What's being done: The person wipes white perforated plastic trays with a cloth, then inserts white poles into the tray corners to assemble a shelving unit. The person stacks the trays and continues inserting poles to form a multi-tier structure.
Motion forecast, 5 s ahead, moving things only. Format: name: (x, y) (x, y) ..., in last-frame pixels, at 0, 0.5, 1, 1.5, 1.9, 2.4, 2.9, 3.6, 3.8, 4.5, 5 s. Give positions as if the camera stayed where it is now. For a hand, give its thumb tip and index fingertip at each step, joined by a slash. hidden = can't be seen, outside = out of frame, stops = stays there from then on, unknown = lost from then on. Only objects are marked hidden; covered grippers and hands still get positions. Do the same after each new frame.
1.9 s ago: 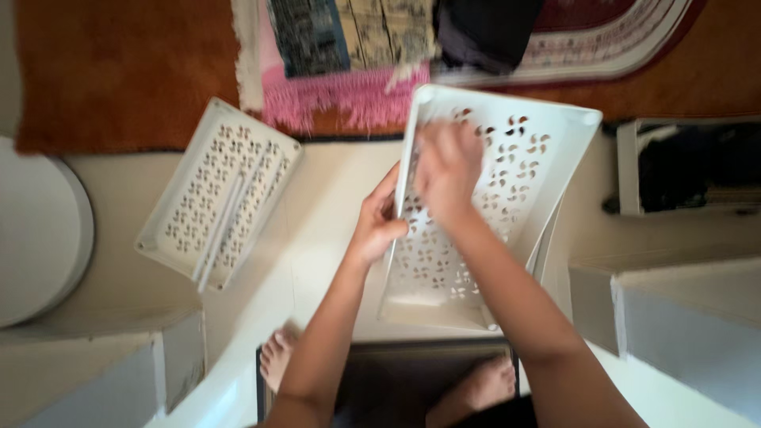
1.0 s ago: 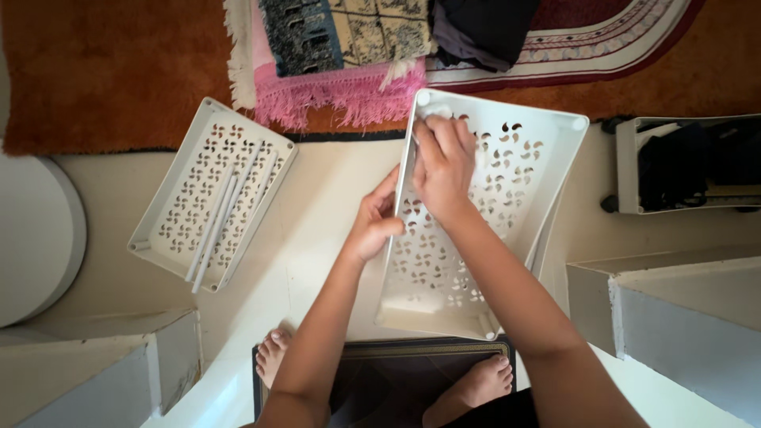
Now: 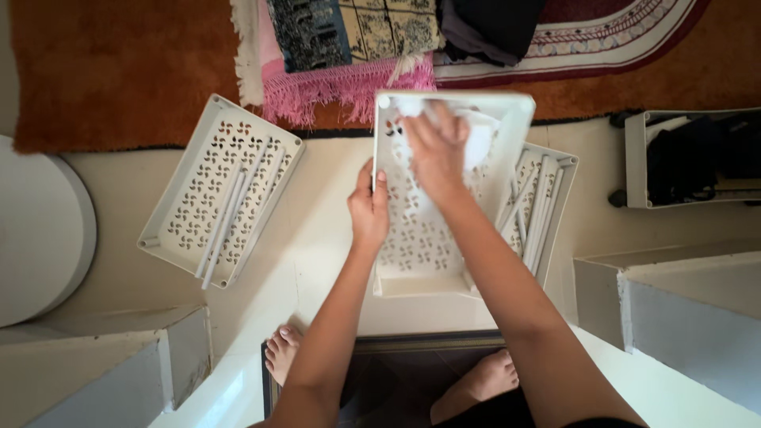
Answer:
white perforated plastic tray: (445, 196) (430, 170) (423, 141) (440, 192) (379, 116) (360, 112) (376, 105) (375, 106) (365, 103) (333, 105) (350, 94)
white cloth: (458, 133) (494, 120) (463, 184) (586, 152) (557, 137) (366, 185) (428, 197) (388, 227) (388, 236) (388, 229) (435, 155)
left hand: (381, 174)/(375, 159) (376, 169)/(368, 151) (378, 178)/(366, 157) (405, 215)/(411, 210) (363, 170)/(343, 152) (287, 160)/(300, 124) (320, 142)/(309, 108) (324, 143)/(309, 113) (330, 150)/(309, 122) (312, 181)/(279, 156) (313, 153)/(313, 160)
right hand: (417, 143)/(408, 116) (470, 123)/(474, 80) (487, 147)/(478, 141) (609, 150)/(616, 141) (586, 117)/(595, 99) (371, 218)/(359, 212) (387, 223)/(375, 214) (387, 207)/(378, 198) (389, 222)/(373, 210) (382, 206)/(369, 192) (414, 181)/(407, 166)

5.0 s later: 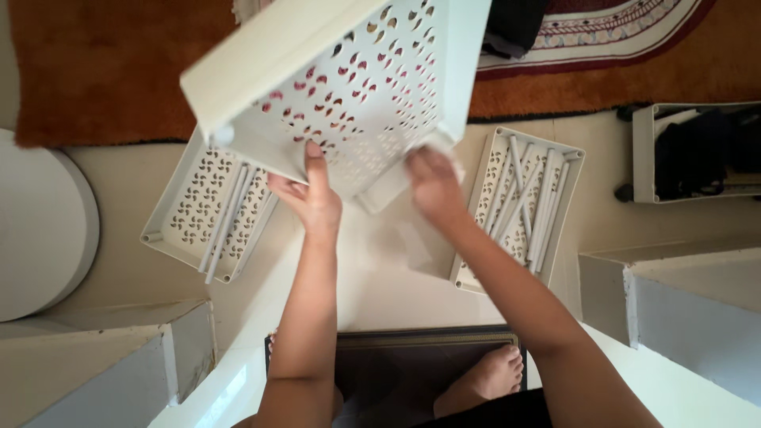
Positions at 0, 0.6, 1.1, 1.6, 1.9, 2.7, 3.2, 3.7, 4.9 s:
white perforated plastic tray: (351, 83) (377, 91) (454, 76) (470, 85) (448, 111) (507, 142) (473, 83) (505, 49) (417, 181)
white cloth: (438, 147) (425, 161) (406, 185) (387, 208) (512, 121) (388, 189) (394, 159) (423, 83) (512, 170)
left hand: (313, 145)/(313, 152) (343, 102)/(321, 82) (374, 161)/(364, 149) (367, 151)/(354, 131) (350, 154)/(338, 131) (372, 142)/(379, 123) (352, 124)/(346, 99) (369, 91)/(372, 68) (366, 228)/(361, 226)
right hand: (416, 174)/(410, 159) (415, 186)/(410, 175) (382, 208)/(378, 192) (408, 202)/(392, 189) (515, 140)/(508, 130) (404, 182)/(388, 166) (422, 161)/(409, 160) (405, 109)/(403, 92) (529, 157)/(514, 148)

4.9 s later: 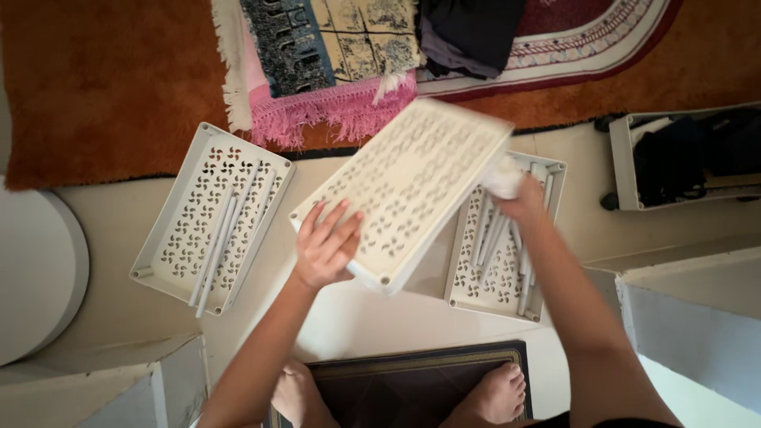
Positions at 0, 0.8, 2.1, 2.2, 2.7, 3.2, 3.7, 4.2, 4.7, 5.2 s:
white perforated plastic tray: (404, 190) (384, 215) (234, 199) stops
white perforated plastic tray: (504, 235) (504, 235) (457, 227) (448, 235) (432, 245) (432, 245) (432, 245) (432, 245) (460, 238) (451, 224)
white cloth: (503, 178) (414, 218) (428, 286) (430, 288) (440, 303) (560, 206) (439, 212) (421, 219) (387, 203) (390, 183)
bunch of white poles: (505, 235) (505, 235) (505, 235) (452, 208) (426, 219) (426, 223) (233, 219) (244, 211) stops
left hand: (357, 238)/(352, 237) (330, 292)/(332, 257) (399, 207)/(409, 194) (422, 223)/(435, 207) (433, 234)/(447, 206) (447, 228)/(448, 223) (250, 224)/(231, 204) (318, 186)/(291, 164) (379, 237)/(372, 207) (376, 226)/(367, 180)
right hand: (518, 165)/(503, 157) (426, 195)/(421, 192) (412, 251)/(412, 250) (404, 263)/(404, 263) (421, 289)/(424, 276) (598, 177)/(584, 181) (444, 197)/(443, 200) (429, 233)/(425, 222) (390, 212)/(387, 198) (393, 208)/(378, 191)

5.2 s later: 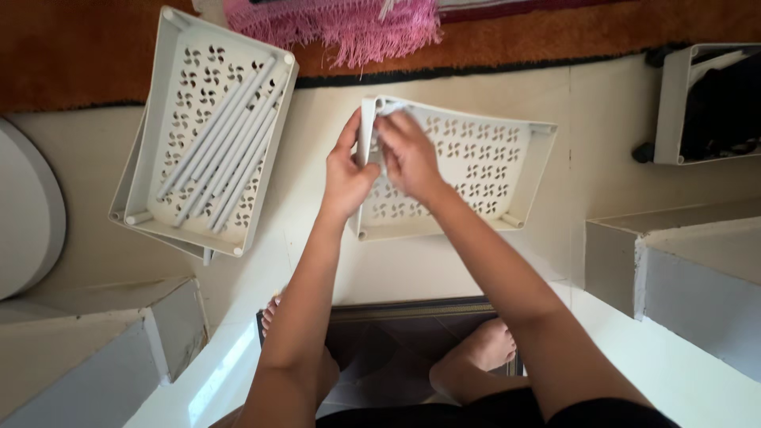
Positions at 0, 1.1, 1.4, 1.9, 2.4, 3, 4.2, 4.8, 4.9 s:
white perforated plastic tray: (452, 169) (455, 101) (437, 149) (468, 156) (481, 147) (467, 99) (501, 94) (470, 95) (458, 91)
white cloth: (390, 119) (579, 104) (654, 147) (389, 123) (391, 120) (533, 110) (417, 182) (530, 109) (549, 97)
left hand: (371, 169)/(361, 114) (433, 201)/(446, 181) (436, 221)/(448, 210) (372, 183)/(360, 124) (366, 185)/(357, 118) (378, 170)/(346, 110) (397, 151)/(365, 99) (338, 114)/(338, 90) (327, 107)/(332, 88)
right hand: (392, 148)/(377, 128) (588, 123)/(596, 105) (666, 139)/(689, 130) (407, 131)/(402, 122) (410, 127)/(404, 107) (510, 124)/(515, 112) (430, 180)/(424, 164) (466, 142)/(458, 128) (536, 117)/(530, 98)

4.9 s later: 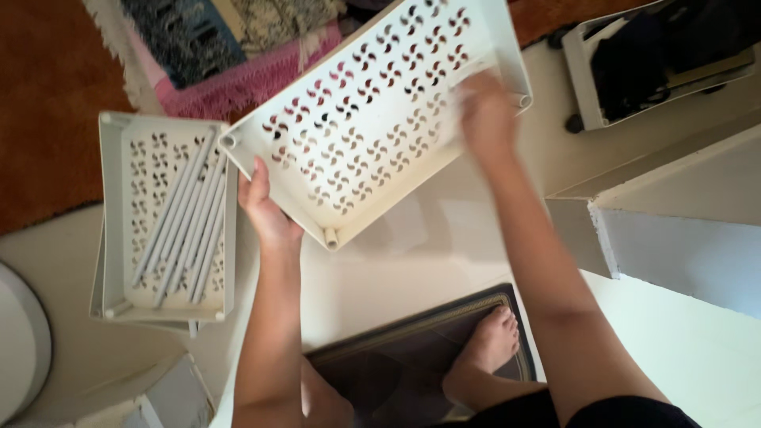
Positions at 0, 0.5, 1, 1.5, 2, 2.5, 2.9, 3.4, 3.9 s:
white perforated plastic tray: (378, 113) (425, 121) (407, 136) (399, 140) (379, 120) (372, 108) (372, 93) (388, 111) (415, 120)
white cloth: (464, 95) (469, 54) (448, 79) (465, 91) (453, 89) (448, 116) (368, 233) (519, 97) (607, 85)
left hand: (260, 161)/(264, 142) (311, 165)/(313, 147) (319, 179)/(307, 150) (322, 196)/(298, 150) (296, 194)/(277, 155) (302, 196)/(254, 155) (306, 177)/(260, 153) (359, 213)/(345, 191) (346, 185)/(325, 169)
right hand: (460, 115)/(448, 100) (459, 63)/(455, 50) (453, 86)/(448, 83) (477, 79)/(487, 42) (470, 71)/(485, 24) (464, 116)/(462, 80) (367, 227)/(341, 196) (533, 114)/(541, 81) (616, 79)/(647, 60)

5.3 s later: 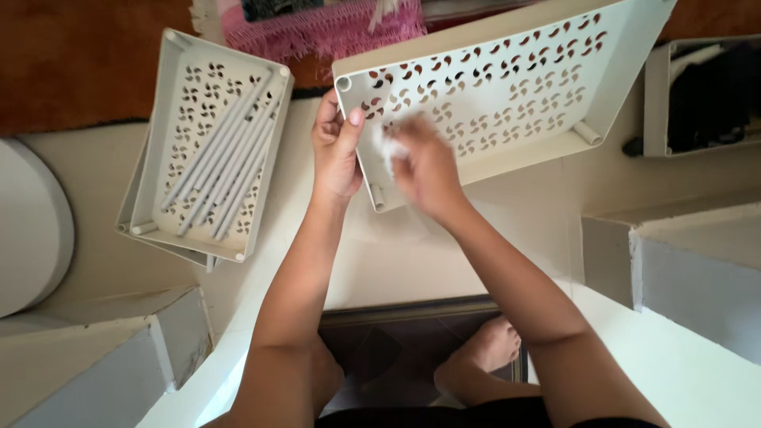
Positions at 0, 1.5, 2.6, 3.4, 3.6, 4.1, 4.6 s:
white perforated plastic tray: (493, 101) (432, 105) (460, 121) (495, 133) (470, 177) (442, 133) (366, 42)
white cloth: (390, 145) (530, 94) (576, 51) (598, 121) (621, 181) (415, 158) (488, 238)
left hand: (356, 113)/(350, 91) (312, 113)/(316, 106) (351, 145)/(348, 121) (455, 218)/(453, 214) (451, 250)/(453, 253) (359, 135)/(344, 124) (271, 108)/(257, 80)
right hand: (386, 171)/(377, 165) (517, 132)/(513, 104) (521, 62)/(549, 32) (536, 134)/(532, 117) (612, 127)/(617, 109) (438, 169)/(429, 158) (598, 140)/(612, 131)

